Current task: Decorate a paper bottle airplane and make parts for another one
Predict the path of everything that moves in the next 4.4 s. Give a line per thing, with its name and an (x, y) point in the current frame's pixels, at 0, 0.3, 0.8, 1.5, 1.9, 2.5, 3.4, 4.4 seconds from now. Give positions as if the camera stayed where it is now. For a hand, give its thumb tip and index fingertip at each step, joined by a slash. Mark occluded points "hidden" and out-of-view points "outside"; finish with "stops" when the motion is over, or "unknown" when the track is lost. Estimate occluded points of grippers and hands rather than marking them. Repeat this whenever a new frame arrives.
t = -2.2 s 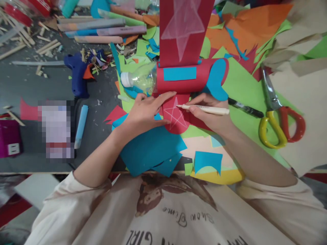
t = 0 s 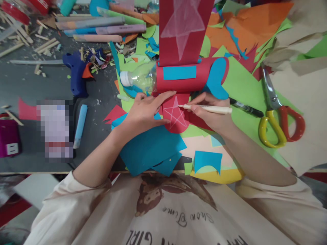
white marker pen: (206, 108) (207, 109) (200, 110) (188, 114) (189, 114) (188, 115) (190, 114) (192, 113)
right hand: (188, 106)/(189, 110) (188, 106)/(188, 110) (184, 113)/(182, 108) (178, 116)/(170, 114) (178, 116)/(170, 113) (177, 116)/(169, 114) (178, 115)/(171, 114) (180, 113)/(174, 113)

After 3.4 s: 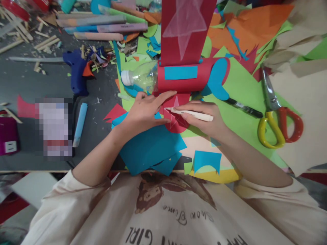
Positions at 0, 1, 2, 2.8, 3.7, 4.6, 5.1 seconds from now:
white marker pen: (191, 114) (192, 113) (194, 114) (194, 113) (196, 112) (197, 114) (198, 114)
right hand: (179, 115)/(171, 114) (180, 113)/(174, 113) (181, 114)/(175, 115) (182, 114)/(176, 115) (182, 112)/(177, 114) (184, 113)/(179, 115) (185, 114)/(180, 116)

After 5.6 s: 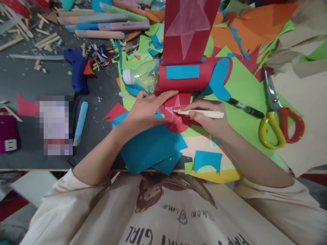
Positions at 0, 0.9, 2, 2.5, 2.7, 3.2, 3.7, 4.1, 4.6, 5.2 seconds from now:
white marker pen: (199, 113) (200, 113) (207, 108) (204, 110) (199, 112) (206, 113) (201, 119) (201, 120) stops
right hand: (187, 112)/(181, 115) (188, 112)/(182, 115) (194, 105)/(189, 107) (188, 110)/(185, 108) (184, 113)/(181, 112) (188, 113)/(185, 111) (182, 117)/(184, 119) (183, 120)/(183, 122) (181, 127)/(182, 130) (182, 120)/(182, 123)

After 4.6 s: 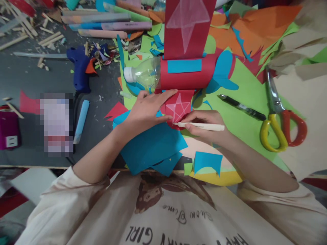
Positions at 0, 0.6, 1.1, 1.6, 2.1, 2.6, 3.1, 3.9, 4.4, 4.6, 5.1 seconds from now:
white marker pen: (200, 125) (201, 123) (202, 118) (202, 122) (202, 124) (202, 122) (203, 119) (203, 122) stops
right hand: (181, 127)/(183, 130) (182, 121)/(183, 124) (184, 115)/(184, 118) (183, 120)/(184, 124) (183, 125)/(184, 128) (182, 119)/(185, 124) (183, 117)/(186, 120) (183, 120)/(186, 124) (184, 116)/(187, 121) (185, 119)/(187, 124) (187, 120)/(188, 125)

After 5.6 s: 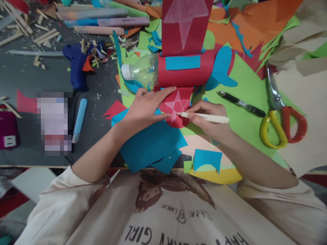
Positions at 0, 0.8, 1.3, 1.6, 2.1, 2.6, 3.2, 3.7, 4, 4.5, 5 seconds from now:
white marker pen: (203, 117) (205, 116) (205, 117) (206, 117) (209, 106) (201, 109) (201, 112) (202, 113) (202, 110) (203, 108) (203, 111)
right hand: (182, 113)/(189, 120) (186, 112)/(190, 117) (184, 112)/(191, 122) (184, 114)/(190, 122) (192, 102)/(192, 103) (183, 109)/(183, 110) (183, 112)/(186, 115) (184, 112)/(185, 115) (183, 109)/(184, 112) (185, 106)/(185, 108) (183, 111)/(186, 114)

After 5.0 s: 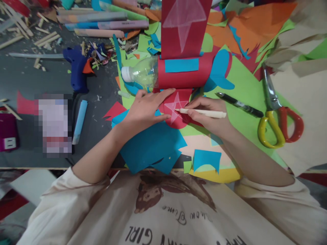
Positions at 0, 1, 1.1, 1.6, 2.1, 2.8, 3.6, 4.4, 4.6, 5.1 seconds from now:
right hand: (182, 112)/(185, 115) (185, 108)/(186, 111) (186, 106)/(186, 110) (186, 106)/(187, 111) (184, 113)/(187, 117) (185, 110)/(188, 113) (186, 106)/(189, 110) (185, 110)/(190, 115) (185, 111)/(189, 116) (189, 111)/(191, 116)

